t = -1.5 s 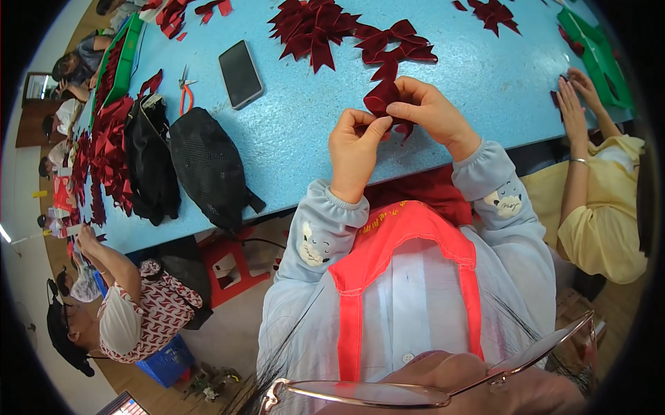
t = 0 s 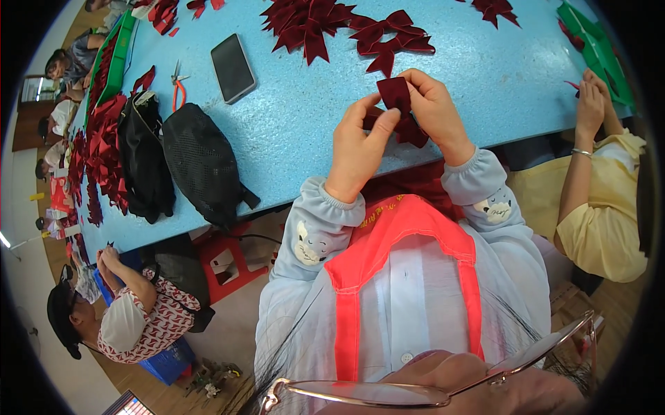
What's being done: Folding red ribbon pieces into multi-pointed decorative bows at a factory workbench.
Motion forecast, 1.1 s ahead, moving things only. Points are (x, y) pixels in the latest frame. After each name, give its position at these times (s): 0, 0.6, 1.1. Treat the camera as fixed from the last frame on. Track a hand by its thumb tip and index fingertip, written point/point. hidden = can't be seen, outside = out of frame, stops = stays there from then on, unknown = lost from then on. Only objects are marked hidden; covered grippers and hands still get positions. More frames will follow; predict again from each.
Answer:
dark red velvet bow: (397, 112) (389, 100) (400, 99)
left hand: (386, 113)/(383, 98) (377, 97)/(377, 99) (393, 104)/(396, 101)
right hand: (404, 81)/(393, 83) (415, 106)/(407, 84) (423, 86)/(417, 78)

